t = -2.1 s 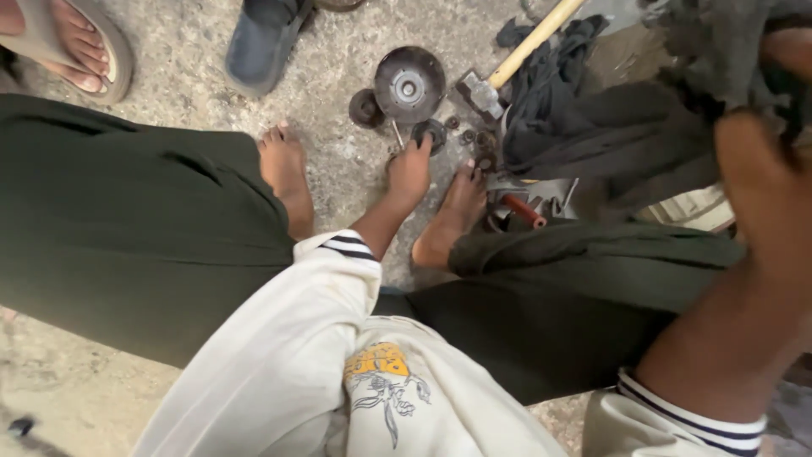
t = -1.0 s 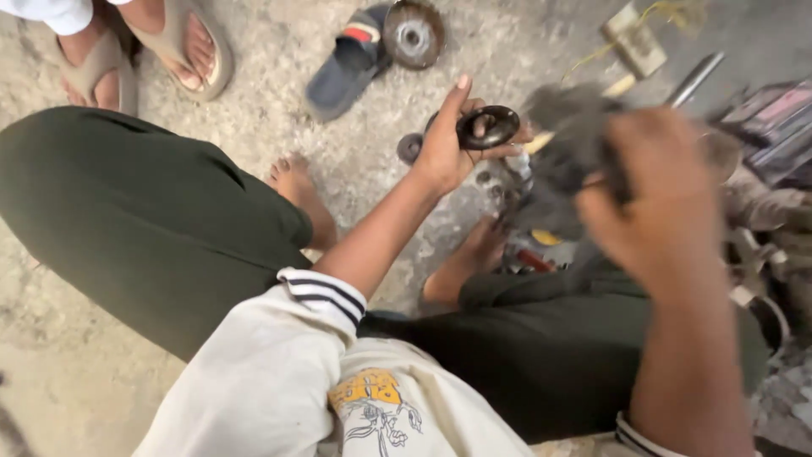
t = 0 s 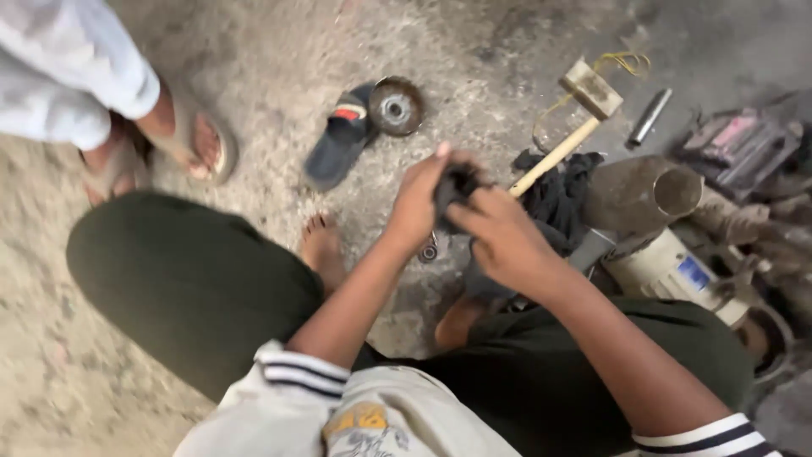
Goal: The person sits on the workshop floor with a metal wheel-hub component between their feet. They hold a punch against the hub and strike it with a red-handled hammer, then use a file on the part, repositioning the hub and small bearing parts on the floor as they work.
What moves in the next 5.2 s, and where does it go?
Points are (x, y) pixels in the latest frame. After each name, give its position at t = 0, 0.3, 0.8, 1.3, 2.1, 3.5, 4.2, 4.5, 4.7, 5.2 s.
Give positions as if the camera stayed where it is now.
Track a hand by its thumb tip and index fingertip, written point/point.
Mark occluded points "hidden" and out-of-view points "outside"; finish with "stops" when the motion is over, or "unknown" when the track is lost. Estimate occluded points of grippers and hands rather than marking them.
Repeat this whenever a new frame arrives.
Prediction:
small dark metal cup-shaped part: (453, 193) (454, 209) (455, 195) (447, 208) (421, 183) (459, 208) (470, 218) (476, 215) (480, 212) (472, 214)
dark grey rag: (488, 241) (562, 216) (528, 205) (514, 207) (614, 210) (531, 196) (517, 210) (504, 206) (527, 201) (542, 193)
left hand: (440, 151)/(476, 170) (425, 165)/(469, 187) (403, 144)/(475, 167) (398, 166)/(455, 181) (380, 150)/(435, 164) (441, 185)/(465, 193) (449, 199)/(470, 196) (455, 203)/(485, 210) (459, 192)/(493, 193) (450, 191)/(497, 200)
right hand: (481, 240)/(454, 208) (494, 242)/(478, 229) (534, 224)/(538, 176) (482, 245)/(462, 200) (705, 207)/(707, 181) (566, 175)/(578, 150) (524, 191)/(528, 174) (491, 212)/(495, 195) (531, 193)/(534, 179) (526, 207)/(532, 193)

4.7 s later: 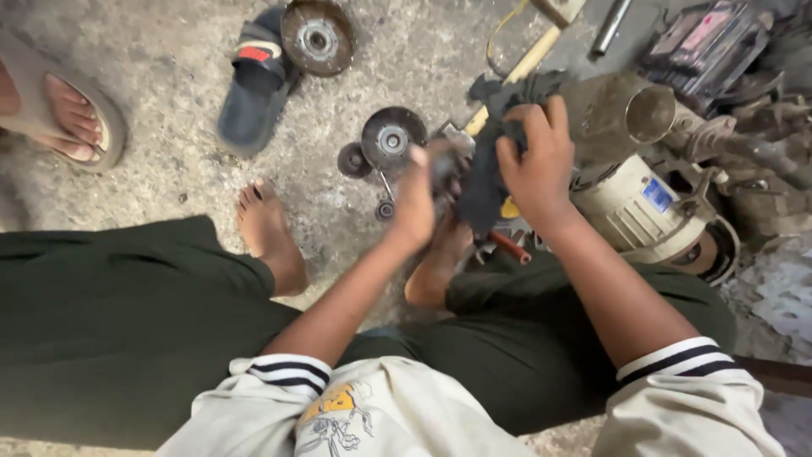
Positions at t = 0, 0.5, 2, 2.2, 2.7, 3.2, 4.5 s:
small dark metal cup-shaped part: (444, 170) (437, 173) (347, 160) (342, 150) (326, 155) (314, 166) (309, 181)
dark grey rag: (495, 146) (511, 136) (525, 119) stops
round metal drum hub: (393, 138) (393, 138) (403, 151) (390, 190) (374, 187) (376, 188) (369, 153)
wooden-handled sledgehammer: (514, 79) (514, 79) (514, 79) (514, 79) (514, 79) (483, 84) (438, 130)
small steel ball bearing: (384, 209) (384, 209) hidden (347, 166) (344, 175) stops
left hand: (417, 150)/(456, 145) (406, 149)/(462, 153) (350, 154)/(347, 143) (336, 134)/(326, 130) (347, 155)/(327, 140) (324, 174)/(307, 167) (354, 158)/(341, 142)
right hand: (500, 143)/(502, 126) (496, 160)/(502, 144) (411, 193)/(409, 184) (392, 227)/(386, 218) (384, 207)/(391, 200) (433, 159)/(445, 148) (393, 199)/(410, 171)

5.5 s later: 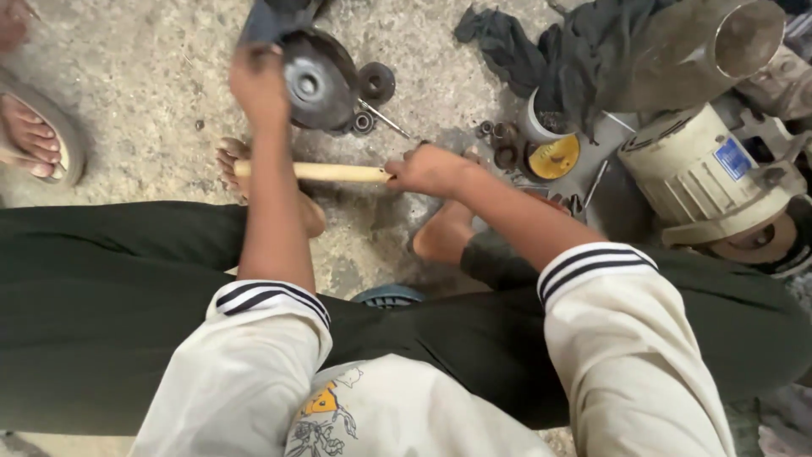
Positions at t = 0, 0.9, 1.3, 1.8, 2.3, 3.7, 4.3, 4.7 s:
round metal drum hub: (312, 84) (349, 103) (373, 91) (397, 95) (397, 134) (380, 133) stops
wooden-handled sledgehammer: (349, 173) (376, 157) (373, 151) (307, 174) stops
red-handled hammer: (548, 203) (548, 203) (548, 203) (526, 191) (511, 183) (437, 143) (429, 139) (437, 136)
left hand: (270, 52)/(260, 45) (319, 106)/(301, 107) (338, 78)/(330, 71) (356, 51)/(373, 75) (391, 117)/(394, 118) (365, 101)/(378, 117) stops
right hand: (399, 187)/(395, 178) (426, 123)/(414, 114) (431, 145)/(426, 103) (424, 120)/(439, 77) (477, 128)/(497, 133) (442, 146)/(449, 135) (434, 147)/(442, 148) (451, 143)/(450, 174)

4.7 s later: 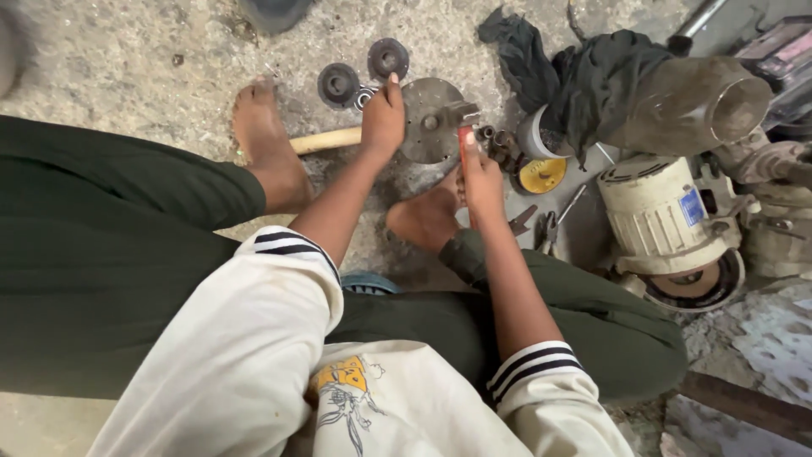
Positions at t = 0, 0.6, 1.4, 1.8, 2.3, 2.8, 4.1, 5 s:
round metal drum hub: (429, 121) (429, 121) (429, 121) (429, 121) (455, 165) (449, 153) stops
red-handled hammer: (464, 135) (463, 146) (490, 150) (464, 145) (468, 167) (490, 159) (475, 158) (465, 170)
left hand: (393, 76)/(397, 96) (406, 102)/(406, 113) (399, 95)/(401, 112) (406, 89)/(403, 108) (397, 138)/(424, 135) (397, 107)/(400, 123) (407, 86)/(409, 116) (383, 102)/(393, 118)
right hand: (470, 142)/(460, 174) (465, 149)/(456, 166) (487, 159)/(478, 170) (460, 151)/(464, 167) (468, 159)/(474, 170) (487, 168)/(488, 177) (475, 168)/(472, 168) (461, 170)/(469, 166)

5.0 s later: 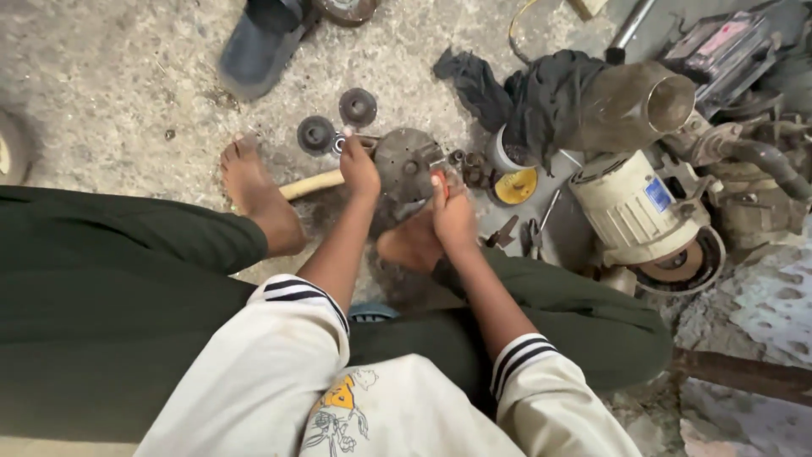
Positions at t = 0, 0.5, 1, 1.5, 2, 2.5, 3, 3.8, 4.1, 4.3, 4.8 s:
red-handled hammer: (439, 179) (466, 159) (433, 168) (468, 166) (450, 171) (441, 179) (442, 171) (458, 165) (443, 179) (449, 184) (472, 170)
left hand: (358, 132)/(369, 145) (389, 105)/(386, 110) (363, 113)/(370, 123) (397, 89)/(395, 110) (395, 88)/(394, 110) (393, 93)/(393, 109) (374, 114)/(375, 128) (391, 103)/(391, 120) (395, 105)/(390, 120) (388, 97)/(386, 114) (396, 112)/(389, 128)
right hand: (435, 180)/(444, 176) (463, 172)/(456, 188) (434, 176)/(448, 171) (455, 175)/(453, 180) (450, 177)/(454, 189) (443, 178)/(449, 178) (440, 173)/(453, 169) (454, 174)/(456, 184) (440, 181)/(451, 188) (446, 186)/(456, 189) (467, 184)/(459, 192)

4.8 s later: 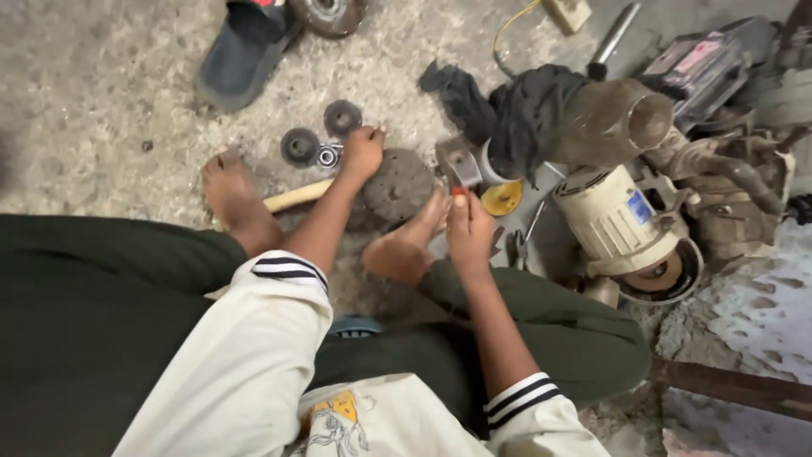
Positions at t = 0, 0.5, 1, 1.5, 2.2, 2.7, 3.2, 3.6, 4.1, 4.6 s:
red-handled hammer: (459, 188) (441, 197) (435, 191) (443, 194) (465, 184) (432, 184) (421, 183) (427, 186) (454, 195) (438, 197)
left hand: (383, 130)/(376, 145) (373, 129)/(366, 141) (367, 130)/(362, 140) (381, 133)/(379, 141) (395, 114)/(389, 136) (390, 117)/(384, 141) (391, 114)/(385, 134) (394, 108)/(386, 129) (360, 120)/(370, 139) (348, 106)/(359, 129)
right hand: (454, 202)/(446, 210) (438, 205)/(444, 208) (433, 198)/(442, 211) (443, 203)/(450, 217) (459, 191)/(451, 194) (422, 194)/(429, 213) (410, 199)/(425, 204) (420, 197)/(445, 184) (439, 209)/(439, 212) (428, 217)/(433, 218)

